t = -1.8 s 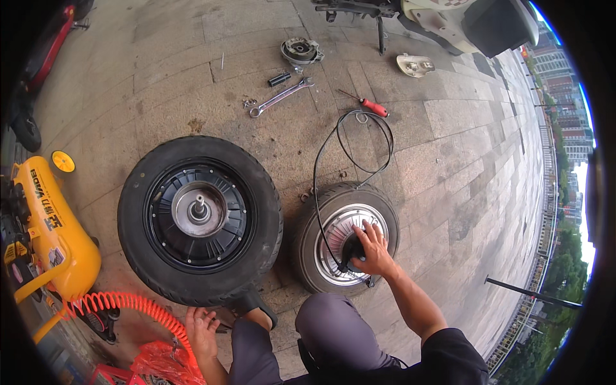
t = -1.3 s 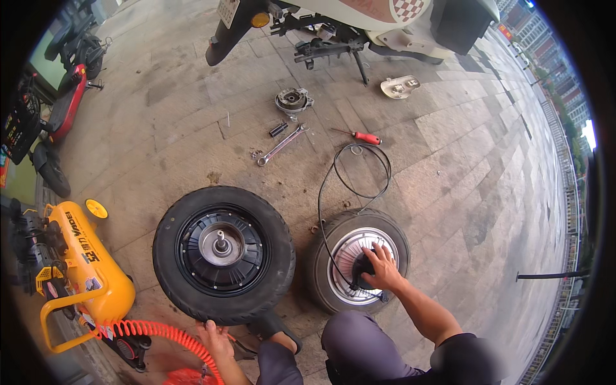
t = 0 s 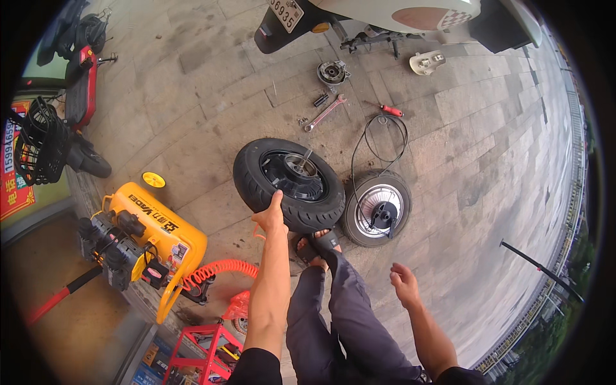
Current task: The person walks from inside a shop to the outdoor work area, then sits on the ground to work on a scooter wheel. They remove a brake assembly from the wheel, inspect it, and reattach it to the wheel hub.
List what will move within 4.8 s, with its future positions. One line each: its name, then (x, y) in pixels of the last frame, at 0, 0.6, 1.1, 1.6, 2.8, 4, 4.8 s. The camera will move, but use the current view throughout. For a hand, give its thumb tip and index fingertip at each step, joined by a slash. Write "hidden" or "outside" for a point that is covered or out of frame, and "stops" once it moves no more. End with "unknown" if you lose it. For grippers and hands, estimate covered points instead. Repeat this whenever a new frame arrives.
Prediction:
black hub-motor wheel with orange cable: (290, 185) (291, 180) (281, 168) (238, 126) (272, 128) (314, 138) (317, 147)
silver drum brake plate: (332, 73) (332, 73) (332, 73) (332, 73) (332, 73) (325, 71) (234, 107)
left hand: (280, 193)/(260, 214) (277, 184)/(258, 211) (260, 172)/(244, 195) (247, 149)/(228, 121) (274, 163)/(267, 135) (321, 69)/(316, 68) (214, 100)/(241, 96)
right hand: (392, 275)/(394, 265) (325, 194)/(340, 214) (312, 168)/(345, 189) (273, 133)/(303, 135) (288, 133)/(328, 123) (323, 170)/(355, 158) (316, 171)/(350, 154)

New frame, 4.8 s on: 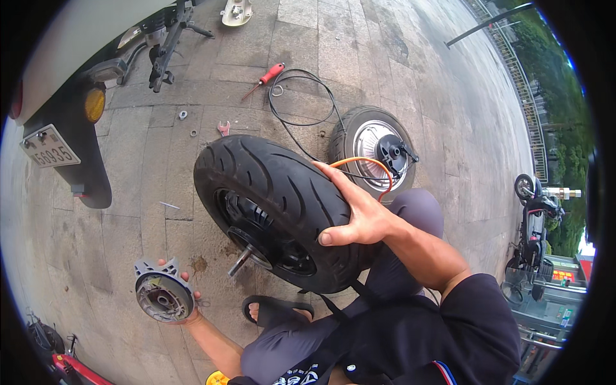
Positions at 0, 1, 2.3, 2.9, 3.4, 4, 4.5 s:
black hub-motor wheel with orange cable: (281, 214) (256, 243) (247, 246) (241, 257) (248, 250) stops
silver drum brake plate: (164, 294) (206, 288) (225, 265) (219, 269) (220, 265) (220, 271) (185, 326)
left hand: (146, 305)/(155, 266) (224, 311)/(189, 268) (250, 287)/(203, 256) (245, 294)/(207, 258) (245, 287)/(225, 254) (253, 294)/(207, 257) (192, 355)/(181, 309)
right hand: (323, 241)/(315, 164) (295, 273)/(299, 177) (286, 294)/(295, 185) (277, 312)/(275, 206) (279, 312)/(280, 205) (293, 299)/(287, 198) (295, 286)/(300, 186)

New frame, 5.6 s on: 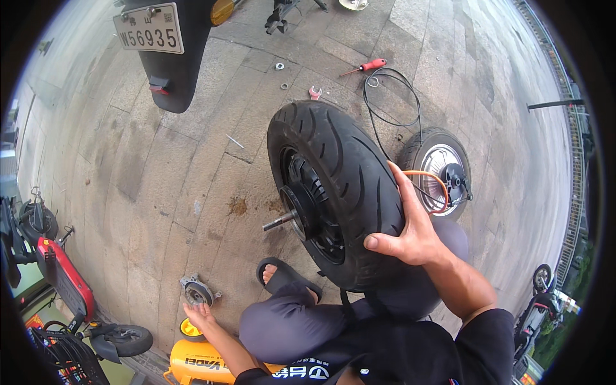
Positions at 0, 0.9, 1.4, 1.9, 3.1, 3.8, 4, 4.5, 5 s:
black hub-motor wheel with orange cable: (335, 194) (294, 206) (272, 208) (262, 197) (88, 125) (112, 73) (107, 68) (101, 70) (102, 60)
left hand: (180, 302)/(190, 306) (328, 347)/(330, 323) outside/(234, 379) (132, 353)/(139, 346) (105, 257)/(113, 256) (55, 152)/(64, 147) (66, 105)/(80, 91) (81, 83)/(93, 75) (84, 74)/(101, 76)
right hand: (366, 244)/(390, 164) (295, 199)/(336, 135) (271, 219)/(320, 152) (262, 221)/(311, 150) (68, 146)/(109, 96) (94, 82)/(140, 55) (83, 90)/(127, 60) (74, 104)/(94, 88) (56, 90)/(102, 70)

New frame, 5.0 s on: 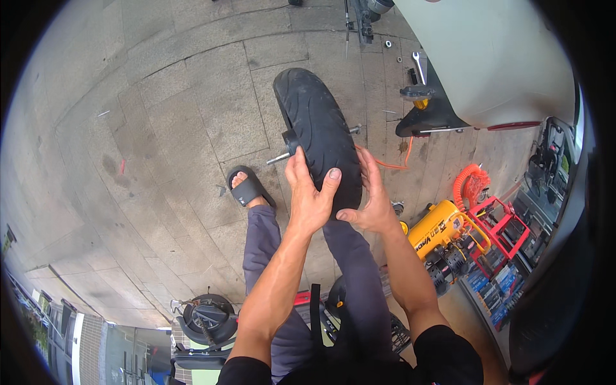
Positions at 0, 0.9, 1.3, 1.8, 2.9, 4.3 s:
black hub-motor wheel with orange cable: (319, 141) (349, 125) (352, 123) (352, 123) hidden (369, 125)
left hand: (337, 173)/(297, 152) (315, 204)/(309, 195) (314, 205)/(309, 195) (300, 212)/(295, 205) (288, 270)/(275, 261) (482, 88)/(477, 67)
right hand: (338, 219)/(363, 152) (379, 154)/(413, 124) (386, 148)/(416, 129) (394, 147)/(423, 136) (479, 210)/(474, 208) (510, 159)/(507, 155)

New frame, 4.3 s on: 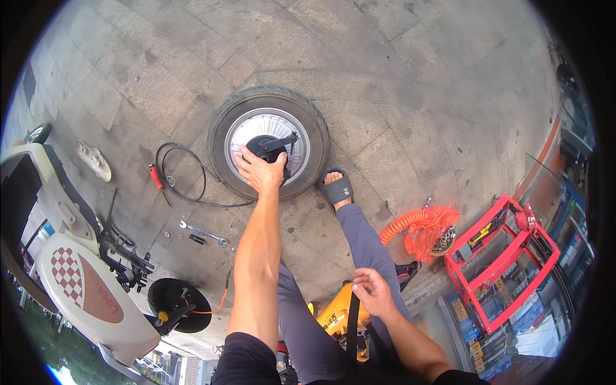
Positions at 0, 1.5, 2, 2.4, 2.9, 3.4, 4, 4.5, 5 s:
black drum brake assembly with cable: (266, 152) (260, 161) (257, 162) (258, 166) (261, 166) (263, 163) (263, 163) (261, 169) (259, 166)
left hand: (284, 156)/(240, 147) (300, 187)/(292, 185) (287, 179)/(304, 168) (282, 185)/(295, 180) (281, 177)/(290, 178) (283, 173)/(291, 174) (296, 174)/(303, 167) (319, 149)/(289, 136) (289, 175)/(287, 133)
right hand: (352, 287)/(355, 273) (294, 126)/(309, 128) (295, 128)/(310, 128) (294, 125)/(310, 123) (291, 119)/(309, 121) (290, 117)/(310, 115) (290, 122)/(307, 122) (297, 125)/(304, 122) (297, 125)/(301, 124)

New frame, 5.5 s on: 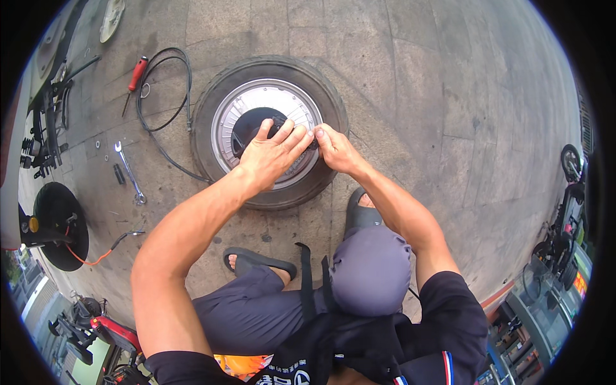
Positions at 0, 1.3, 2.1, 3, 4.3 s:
black drum brake assembly with cable: (261, 136) (259, 135) (260, 134) (270, 133) (184, 168)
left hand: (266, 179)/(306, 133) (267, 177)/(305, 139) (268, 183)/(298, 130) (286, 159)/(266, 103) (153, 161)/(174, 151)
right hand: (316, 132)/(314, 139) (310, 162)/(319, 154) (310, 155)/(320, 136) (300, 146)/(311, 139) (231, 201)/(242, 191)

